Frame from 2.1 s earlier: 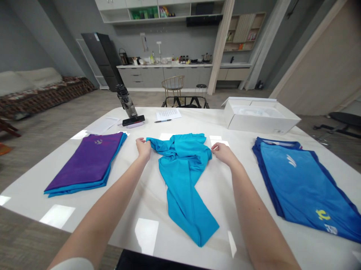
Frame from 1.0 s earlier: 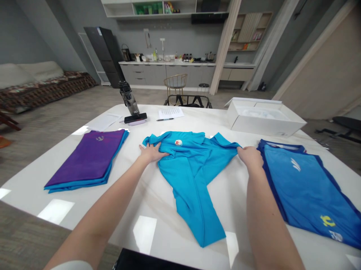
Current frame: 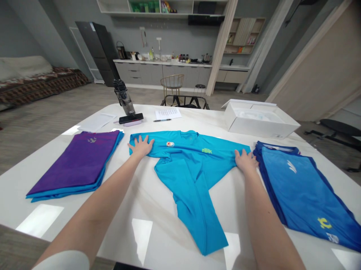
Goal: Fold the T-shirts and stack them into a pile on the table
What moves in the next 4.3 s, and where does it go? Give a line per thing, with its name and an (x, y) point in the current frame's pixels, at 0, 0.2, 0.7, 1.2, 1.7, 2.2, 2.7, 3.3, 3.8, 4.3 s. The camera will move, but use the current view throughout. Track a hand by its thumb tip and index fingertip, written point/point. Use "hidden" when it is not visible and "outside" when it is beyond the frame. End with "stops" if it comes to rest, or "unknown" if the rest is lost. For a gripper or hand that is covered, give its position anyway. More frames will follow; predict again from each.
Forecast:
turquoise T-shirt with white print and green logo: (189, 173) (189, 172) (192, 168) (191, 165) (191, 162) (191, 159) (188, 160) (187, 161) (185, 170) (185, 179)
left hand: (154, 138)/(147, 136) (156, 136)/(151, 131) (171, 135)/(167, 131) (171, 131)/(167, 127) (171, 130)/(169, 125) (189, 153)/(190, 145) (181, 158)/(184, 153) (188, 185)/(182, 184) (175, 200)/(168, 204) (165, 227)/(160, 219)
right hand: (236, 149)/(242, 149) (228, 146)/(233, 143) (207, 140)/(212, 135) (206, 135)/(211, 130) (207, 132)/(211, 128) (192, 151)/(195, 144) (193, 155)/(196, 149) (192, 184)/(194, 177) (193, 207)/(193, 199) (209, 228)/(209, 217)

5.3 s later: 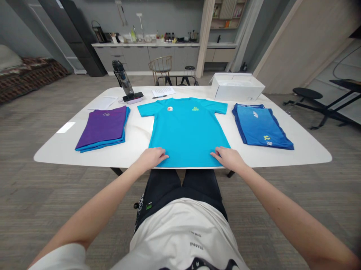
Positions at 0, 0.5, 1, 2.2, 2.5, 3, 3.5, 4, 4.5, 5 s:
turquoise T-shirt with white print and green logo: (186, 129) (186, 129) (186, 129) (192, 131) (193, 131) (195, 128) (186, 120) (183, 129) (178, 130) (180, 134)
left hand: (168, 156)/(163, 157) (183, 136)/(182, 130) (180, 122)/(179, 117) (198, 100)/(195, 98) (195, 97)/(196, 96) (193, 95)/(195, 96) unknown
right hand: (211, 154)/(216, 155) (196, 135)/(198, 133) (194, 121)/(195, 118) (217, 102)/(219, 103) (222, 103)/(222, 103) (223, 96)/(223, 97) (184, 92)/(181, 93) (193, 98)/(192, 99) (191, 98)/(191, 95) (190, 108)/(190, 105)

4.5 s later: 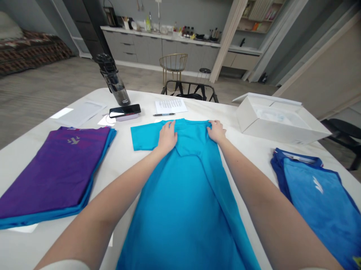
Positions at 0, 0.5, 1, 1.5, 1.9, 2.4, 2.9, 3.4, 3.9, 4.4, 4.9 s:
turquoise T-shirt with white print and green logo: (183, 187) (186, 195) (187, 195) (187, 195) (188, 207) (192, 230) outside outside (187, 233) (184, 208) (184, 201)
left hand: (177, 133)/(178, 123) (190, 150)/(189, 140) (189, 150)/(189, 141) (214, 202)/(218, 196) outside/(235, 257) outside outside outside outside outside (184, 177)/(188, 176)
right hand: (208, 126)/(209, 121) (205, 144)/(207, 136) (208, 188)/(208, 177) (225, 223)/(223, 213) (244, 268)/(242, 260) outside outside outside outside (217, 204)/(215, 198) (201, 163)/(204, 163)

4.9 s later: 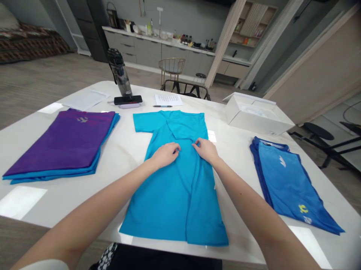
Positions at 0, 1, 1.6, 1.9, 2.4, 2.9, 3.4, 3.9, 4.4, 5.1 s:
turquoise T-shirt with white print and green logo: (178, 169) (177, 161) (176, 159) (176, 158) (176, 155) (181, 165) (181, 162) (184, 168) stops
left hand: (178, 152)/(182, 152) (178, 110)/(176, 110) (157, 114)/(155, 112) (137, 114)/(139, 115) (148, 99)/(146, 102) (186, 116)/(187, 114) (177, 114)/(177, 115) (183, 117)/(183, 113) (180, 142)/(178, 141) (162, 169)/(160, 166)
right hand: (193, 144)/(196, 145) (203, 115)/(203, 115) (194, 112)/(194, 111) (166, 112)/(166, 110) (168, 108)/(168, 108) (198, 115)/(198, 121) (197, 125)/(197, 127) (202, 120)/(203, 118) (185, 139)/(183, 138) (174, 157)/(170, 155)

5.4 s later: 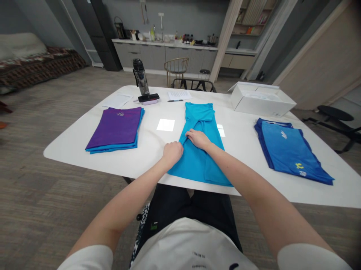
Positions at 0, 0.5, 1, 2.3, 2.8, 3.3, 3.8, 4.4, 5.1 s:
turquoise T-shirt with white print and green logo: (199, 143) (203, 141) (204, 142) (206, 143) (206, 142) (206, 142) (205, 141) (203, 128) (204, 120)
left hand: (182, 145)/(180, 148) (202, 155)/(200, 157) (194, 165)/(194, 163) (213, 180)/(210, 180) (190, 168)/(201, 171) (186, 171)/(195, 177) (195, 173)/(197, 174) (196, 131)/(193, 130) (196, 109)/(195, 110)
right hand: (189, 136)/(186, 137) (203, 142)/(200, 141) (204, 151)/(201, 151) (213, 160)/(210, 160) (212, 165)/(204, 163) (230, 169)/(223, 174) (228, 172)/(227, 174) (211, 132)/(218, 135) (216, 115)/(217, 117)

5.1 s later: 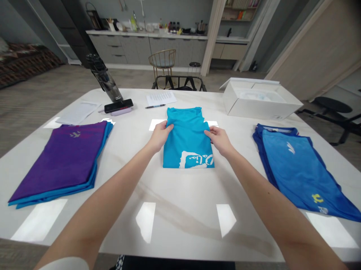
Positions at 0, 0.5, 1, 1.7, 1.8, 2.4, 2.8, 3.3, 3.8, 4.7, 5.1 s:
turquoise T-shirt with white print and green logo: (187, 140) (188, 128) stops
left hand: (174, 124)/(175, 124) (176, 110)/(176, 111) (171, 105)/(172, 105) (183, 116)/(181, 112) (182, 116)/(179, 112) (185, 123)/(184, 120) (187, 133)/(186, 125) (187, 142)/(184, 132) (180, 153)/(178, 141) (169, 153)/(175, 147) (166, 149)/(173, 148)
right hand: (203, 130)/(205, 131) (202, 111)/(204, 114) (199, 108)/(199, 109) (185, 115)/(186, 112) (186, 114)/(190, 111) (187, 123)/(188, 118) (189, 132)/(190, 125) (188, 139)/(191, 131) (194, 153)/(196, 143) (201, 155)/(201, 150) (204, 153)/(202, 150)

